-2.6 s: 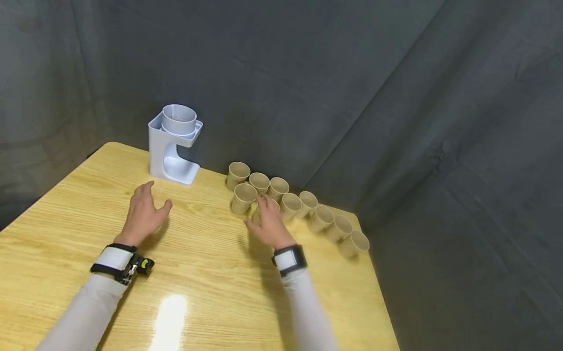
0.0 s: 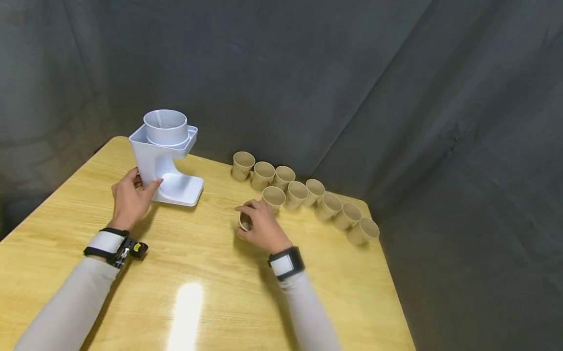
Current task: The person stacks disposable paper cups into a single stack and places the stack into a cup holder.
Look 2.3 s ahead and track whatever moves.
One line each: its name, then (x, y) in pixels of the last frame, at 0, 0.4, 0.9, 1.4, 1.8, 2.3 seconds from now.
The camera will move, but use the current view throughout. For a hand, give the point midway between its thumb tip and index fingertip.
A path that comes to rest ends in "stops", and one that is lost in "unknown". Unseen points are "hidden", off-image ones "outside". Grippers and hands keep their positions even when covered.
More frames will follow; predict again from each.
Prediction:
white plastic cup holder: (163, 159) (167, 174) (165, 182) stops
brown paper cup: (246, 223) (248, 233) (246, 240) stops
left hand: (151, 174) (152, 187) (149, 196) (143, 192) (155, 208) (244, 226)
right hand: (238, 220) (239, 231) (236, 240) (237, 240) (242, 222) (265, 199)

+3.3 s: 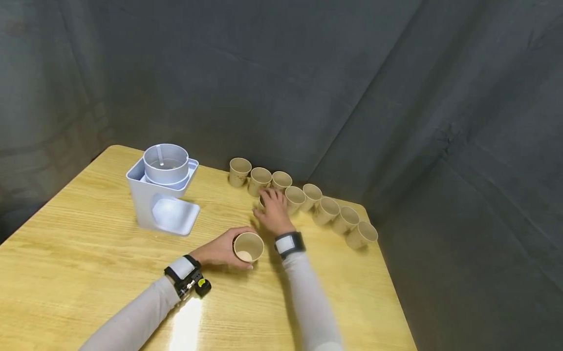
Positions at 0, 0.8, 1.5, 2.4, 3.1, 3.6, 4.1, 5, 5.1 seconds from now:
brown paper cup: (266, 203) (266, 210) (271, 210) (257, 221) (248, 233) (243, 234) (238, 238) stops
right hand: (257, 201) (260, 207) (263, 207) (253, 214) (243, 225) (236, 232) (230, 239) stops

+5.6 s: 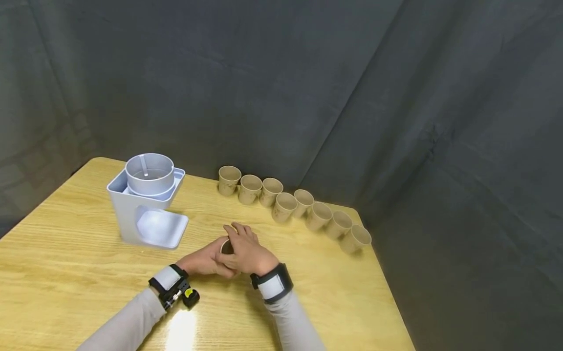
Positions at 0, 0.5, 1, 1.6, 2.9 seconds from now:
right hand: (220, 242) (219, 237) (235, 207) (226, 186) (226, 186)

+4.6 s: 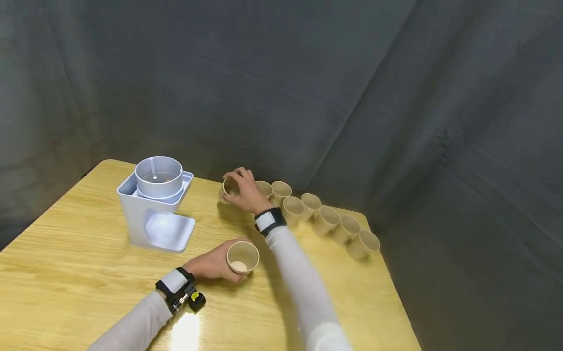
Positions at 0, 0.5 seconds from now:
brown paper cup: (229, 191) (239, 200)
right hand: (223, 188) (234, 197)

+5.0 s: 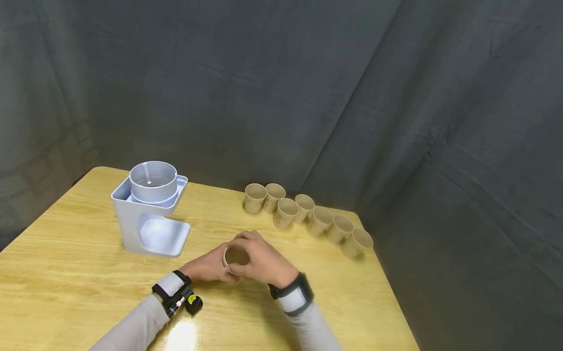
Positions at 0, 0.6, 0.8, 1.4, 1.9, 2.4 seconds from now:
right hand: (229, 260) (229, 253) (240, 235) (248, 211) (245, 202) (247, 193)

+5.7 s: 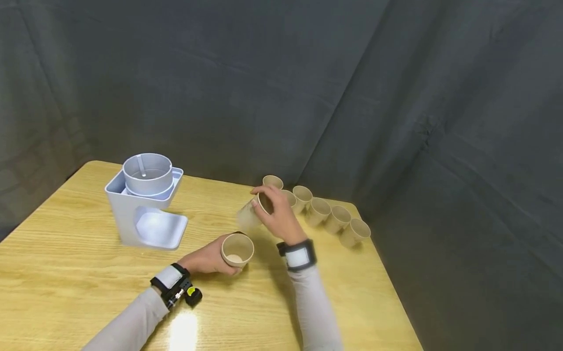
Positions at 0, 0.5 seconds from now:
brown paper cup: (252, 211) (244, 223)
right hand: (252, 198) (245, 210)

